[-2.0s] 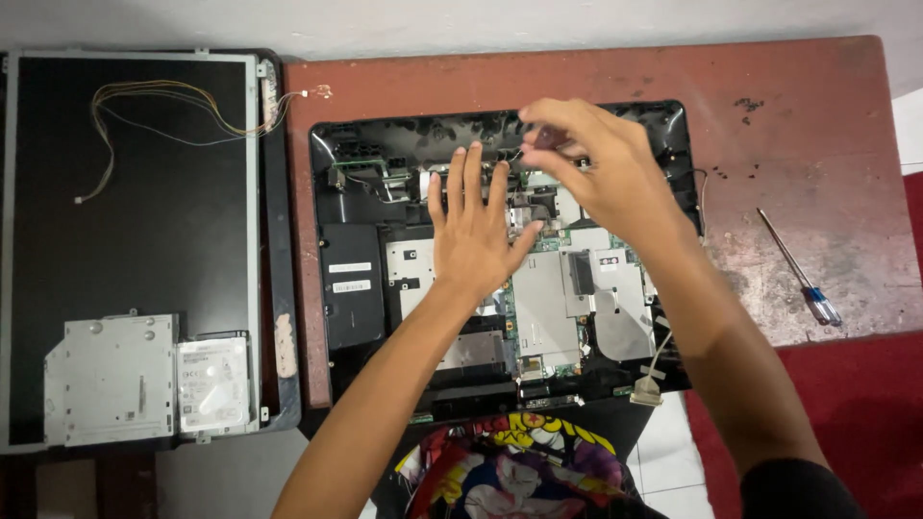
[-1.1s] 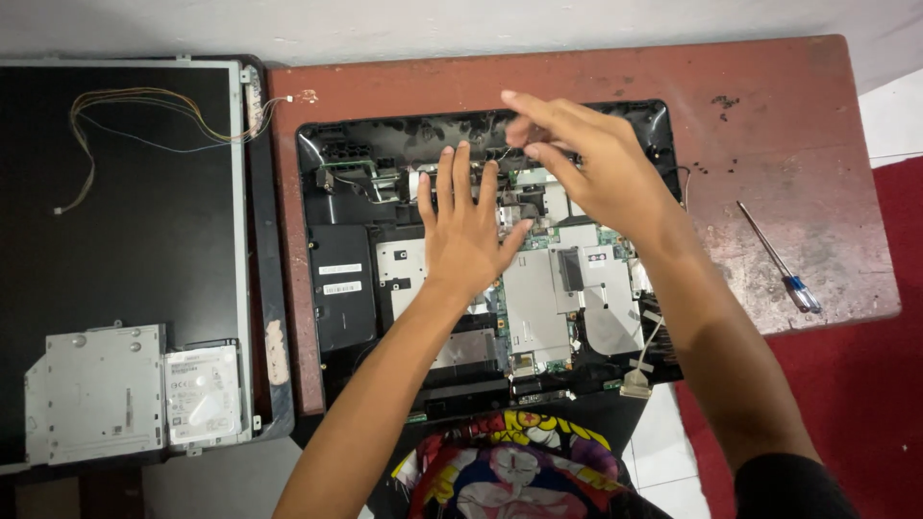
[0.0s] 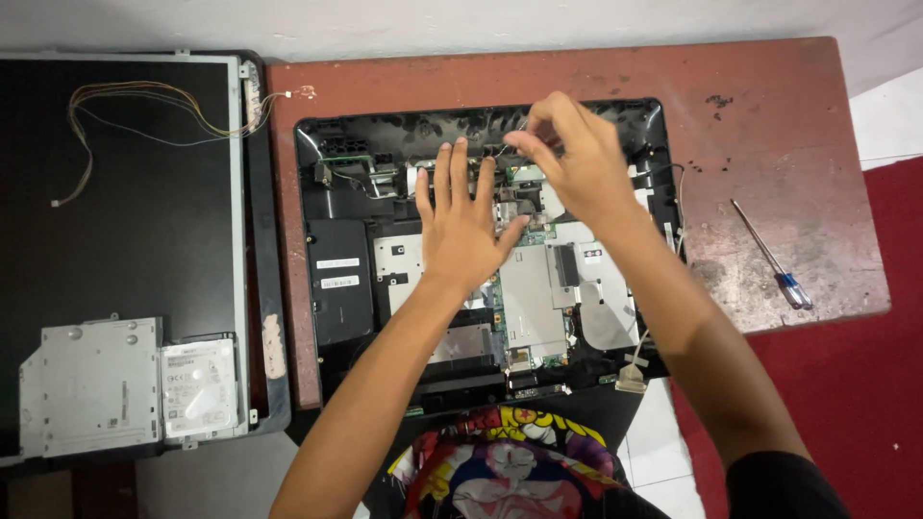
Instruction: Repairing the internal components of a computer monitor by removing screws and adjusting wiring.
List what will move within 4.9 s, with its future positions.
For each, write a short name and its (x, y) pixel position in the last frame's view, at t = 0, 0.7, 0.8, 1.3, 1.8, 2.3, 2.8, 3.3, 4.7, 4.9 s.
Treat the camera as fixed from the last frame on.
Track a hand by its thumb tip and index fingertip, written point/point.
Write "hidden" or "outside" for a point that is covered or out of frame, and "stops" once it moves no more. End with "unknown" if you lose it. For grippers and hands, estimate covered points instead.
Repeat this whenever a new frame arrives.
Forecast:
right hand: (509, 138)/(533, 135) (537, 134)/(516, 89) (525, 139)/(516, 100) (516, 147)/(513, 108) (514, 148)/(517, 112) (534, 130)/(518, 99) (547, 133)/(522, 89) (517, 138)/(521, 115) (529, 151)/(498, 154) (530, 131)/(515, 170)

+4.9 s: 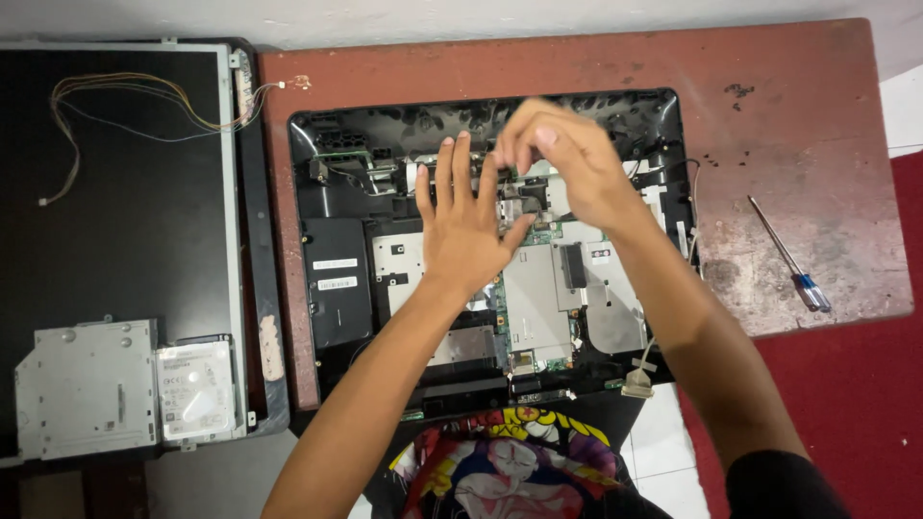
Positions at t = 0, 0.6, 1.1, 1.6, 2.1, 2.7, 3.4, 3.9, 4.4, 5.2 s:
red-handled screwdriver: (522, 147) (517, 137) (534, 123) (538, 127) (519, 134) (847, 184) (832, 221) (830, 224) (836, 224) (784, 387)
left hand: (533, 211)/(491, 151) (533, 213)/(490, 154) (533, 211)/(491, 153) (536, 212)/(492, 153) (534, 212)/(491, 151) (537, 212)/(493, 149) (679, 161)/(705, 151) (699, 151)/(707, 153) (765, 166)/(772, 169) (593, 350)/(589, 342)
right hand: (540, 132)/(523, 172) (513, 101)/(511, 141) (578, 76)/(565, 117) (537, 118)/(514, 101) (506, 141)/(521, 133) outside/(918, 184) (877, 234)/(871, 240) (879, 233)/(872, 239) (889, 237)/(875, 243) (846, 398)/(842, 377)

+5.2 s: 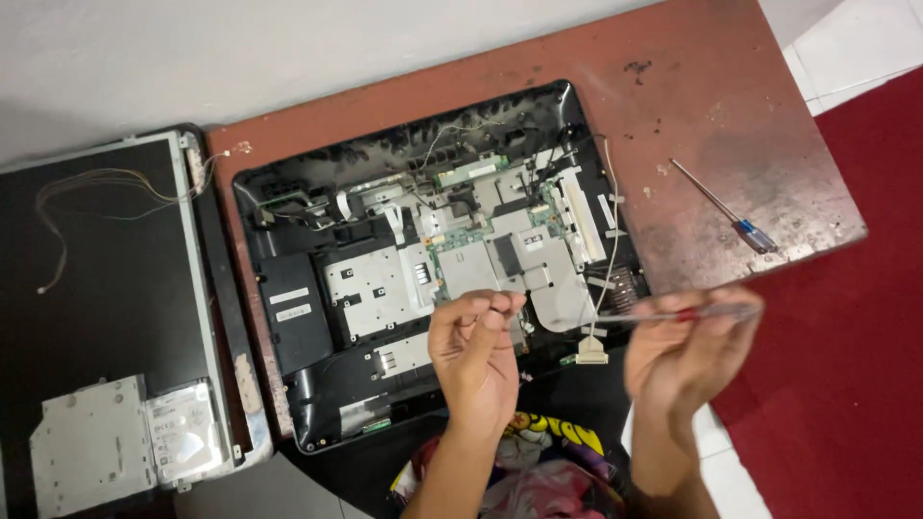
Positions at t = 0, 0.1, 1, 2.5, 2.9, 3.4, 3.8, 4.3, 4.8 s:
red-handled screwdriver: (674, 316) (640, 328) (620, 327) (632, 100) (542, 72) (531, 76) (526, 81) (518, 87) (515, 91)
small black screw: (516, 298) (521, 307) (518, 334) (544, 133) hidden hidden hidden hidden hidden
left hand: (493, 317)/(485, 309) (499, 324)/(488, 322) (505, 336)/(472, 329) (535, 187)/(494, 146) (526, 181)/(484, 137) (525, 180)/(503, 133) (526, 181)/(503, 135) stops
right hand: (727, 313)/(717, 294) (689, 331)/(691, 306) (683, 331)/(684, 309) (662, 57)/(680, 58) (539, 42)/(549, 34) (521, 55)/(532, 39) (517, 61)/(527, 41) (508, 68)/(517, 48) (502, 77)/(513, 55)

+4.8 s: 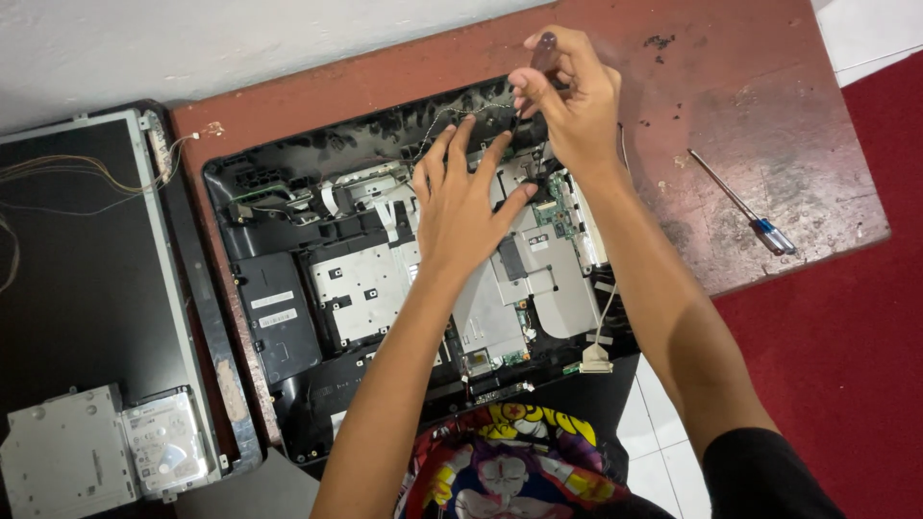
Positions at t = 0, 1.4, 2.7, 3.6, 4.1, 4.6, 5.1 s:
left hand: (533, 184)/(508, 137) (537, 185)/(487, 130) stops
right hand: (515, 69)/(528, 44) (508, 92)/(521, 53) (510, 96)/(537, 48) (539, 65)/(515, 44) (535, 91)/(522, 82) (540, 57)/(517, 57) (582, 49)/(555, 68)

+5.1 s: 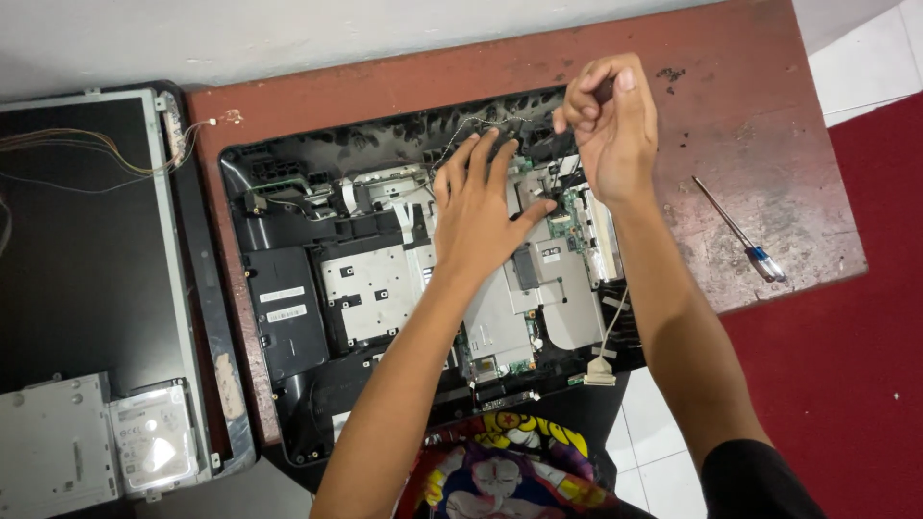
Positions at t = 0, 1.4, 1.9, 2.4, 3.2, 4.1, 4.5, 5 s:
red-handled screwdriver: (565, 115) (560, 120) (553, 116) (550, 131) (552, 124) (554, 123) (569, 120) (554, 122)
right hand: (619, 73)/(590, 89) (557, 96)/(555, 83) (556, 112)/(542, 80) (552, 119)/(535, 105) (558, 118)/(543, 70) (559, 122)/(548, 63) (560, 120)/(573, 104) (564, 115)/(554, 58)

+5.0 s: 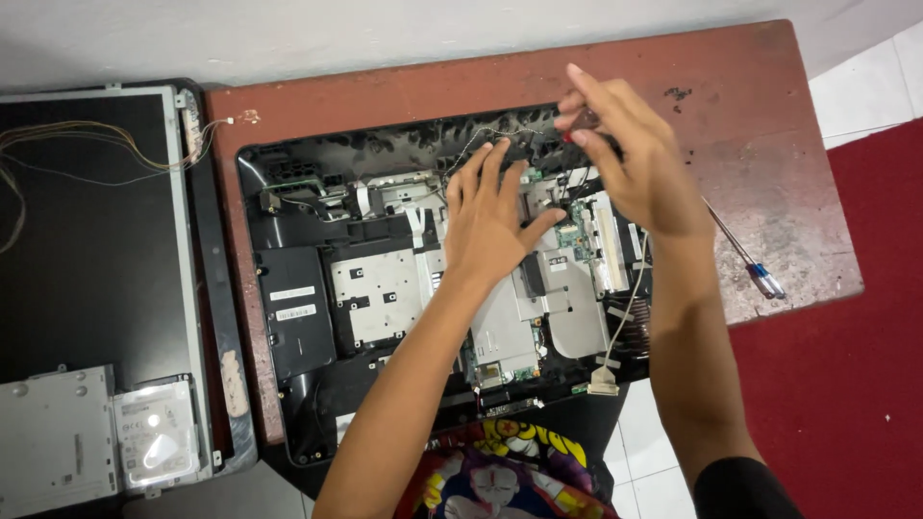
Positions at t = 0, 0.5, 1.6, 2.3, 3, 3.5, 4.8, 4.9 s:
right hand: (576, 129)/(570, 74) (572, 133)/(582, 107) (619, 78)/(603, 117) (561, 118)/(548, 110) (560, 110)/(561, 113) (587, 123)/(573, 76) (569, 137)/(561, 125) (566, 130)/(572, 115)

